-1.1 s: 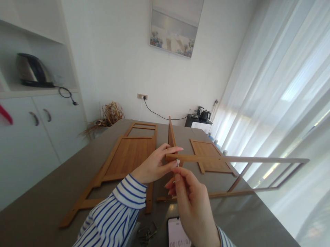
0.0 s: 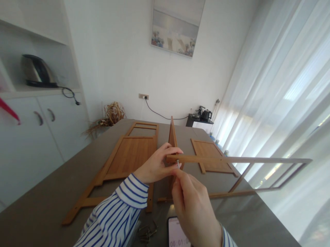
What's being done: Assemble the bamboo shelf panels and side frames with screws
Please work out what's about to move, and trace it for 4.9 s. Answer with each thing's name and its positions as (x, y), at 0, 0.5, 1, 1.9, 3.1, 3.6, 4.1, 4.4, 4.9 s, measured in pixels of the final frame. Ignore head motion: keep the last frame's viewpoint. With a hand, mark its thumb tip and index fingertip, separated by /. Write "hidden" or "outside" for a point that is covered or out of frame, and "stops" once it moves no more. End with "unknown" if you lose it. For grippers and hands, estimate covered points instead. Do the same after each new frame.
bamboo ladder-like side frame: (242, 177) (242, 177) (242, 177) (242, 176) (241, 177) (242, 177) (242, 176) (242, 176) (250, 168)
left hand: (180, 165)/(183, 155) (180, 166)/(183, 155) (180, 164)/(183, 156) (179, 164)/(182, 156) (181, 164)/(183, 156) (179, 165)/(184, 156) (178, 165)/(184, 151) (176, 164)/(184, 150) (175, 162)/(173, 147)
right hand: (178, 183)/(169, 177) (181, 173)/(173, 169) (177, 183)/(173, 172) (181, 181)/(174, 173) (176, 184)/(173, 171) (180, 182)/(175, 170) (183, 179)/(178, 168) (181, 182)/(176, 172) (177, 135)/(181, 131)

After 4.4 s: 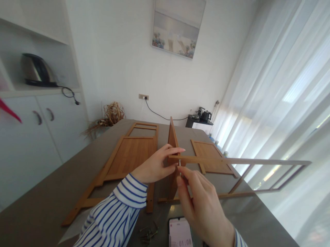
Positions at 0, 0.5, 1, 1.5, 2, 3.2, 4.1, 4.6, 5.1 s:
bamboo ladder-like side frame: (242, 178) (250, 170) (247, 174) (249, 174) (246, 181) stops
bamboo shelf panel: (173, 139) (173, 139) (172, 142) (171, 143) (173, 145) stops
silver hex key: (180, 167) (178, 169) (178, 169) (178, 169) (180, 167) (180, 168) (180, 167) (182, 179) (197, 212)
left hand: (177, 165)/(185, 151) (176, 163)/(174, 148) (174, 172)/(176, 167) (173, 171)/(176, 168) (177, 171)/(178, 168) (175, 172)/(178, 166) (174, 171)/(177, 166) (174, 171)/(177, 167) (176, 171)/(176, 171)
right hand: (182, 183)/(177, 173) (178, 136)/(182, 133) (174, 139)/(176, 141) (176, 137)/(177, 140) (187, 187)/(180, 175) (185, 183)/(186, 183) (182, 180)/(184, 180) (184, 189)/(190, 198) (203, 218)/(205, 225)

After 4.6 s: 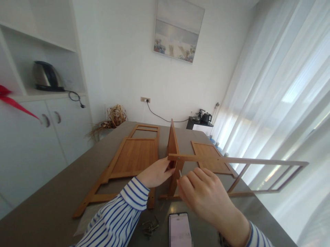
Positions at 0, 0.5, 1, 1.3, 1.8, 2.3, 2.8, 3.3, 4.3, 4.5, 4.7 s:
bamboo shelf panel: (173, 145) (173, 145) (175, 146) (174, 149) (174, 149) (174, 149) (174, 149) (174, 149) (174, 154) stops
silver hex key: (180, 175) (197, 209) (197, 210) (199, 215) stops
metal screw: hidden hidden hidden hidden hidden (147, 226) (148, 215) (172, 204) hidden hidden hidden
left hand: (174, 170)/(177, 165) (175, 169)/(176, 170) (175, 170)/(175, 168) (169, 180)/(169, 175) (127, 211)/(127, 208) (146, 227)/(143, 226) (148, 215)/(146, 221) (171, 209)/(172, 209) (169, 198)/(167, 200) (171, 199)/(169, 199) (174, 196)/(168, 197)
right hand: (183, 184)/(187, 191) (202, 215)/(203, 221) (202, 215)/(200, 216) (200, 204)/(197, 201) (194, 197)/(191, 194) (187, 203)/(184, 201) (186, 207)/(182, 205) (176, 211)/(174, 213) (182, 188)/(180, 189) (183, 183)/(180, 183) (184, 182)/(182, 181)

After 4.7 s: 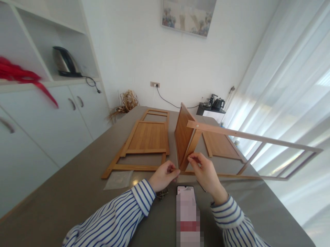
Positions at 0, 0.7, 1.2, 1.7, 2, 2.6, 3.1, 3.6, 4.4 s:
left hand: (180, 171)/(175, 171) (176, 163)/(175, 157) (171, 159)/(174, 156) (167, 158)/(173, 155) (169, 161)/(173, 154) (170, 161)/(171, 155) (170, 163)/(173, 156) stops
right hand: (191, 160)/(188, 159) (192, 155)/(190, 154) (188, 153)/(185, 153) (188, 148)/(185, 147) (188, 148)/(185, 146) (189, 151)/(185, 149) (178, 178)/(172, 176) (176, 178)/(173, 174) (178, 175)/(175, 176)

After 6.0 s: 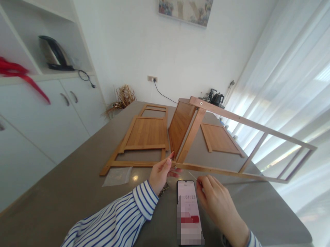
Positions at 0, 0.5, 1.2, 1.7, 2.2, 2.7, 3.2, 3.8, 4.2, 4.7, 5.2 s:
silver hex key: (193, 176) (179, 175) (176, 173) (176, 174) (175, 174) (176, 174) (175, 171) (177, 173) stops
right hand: (199, 185)/(198, 186) (186, 186)/(184, 188) (180, 185)/(181, 195) (180, 183)/(178, 192) (174, 187)/(171, 183) (176, 191)/(173, 183) (180, 184)/(174, 178) (182, 188)/(175, 183) (180, 187)/(174, 184) (175, 190)/(172, 181) (180, 185)/(175, 182)

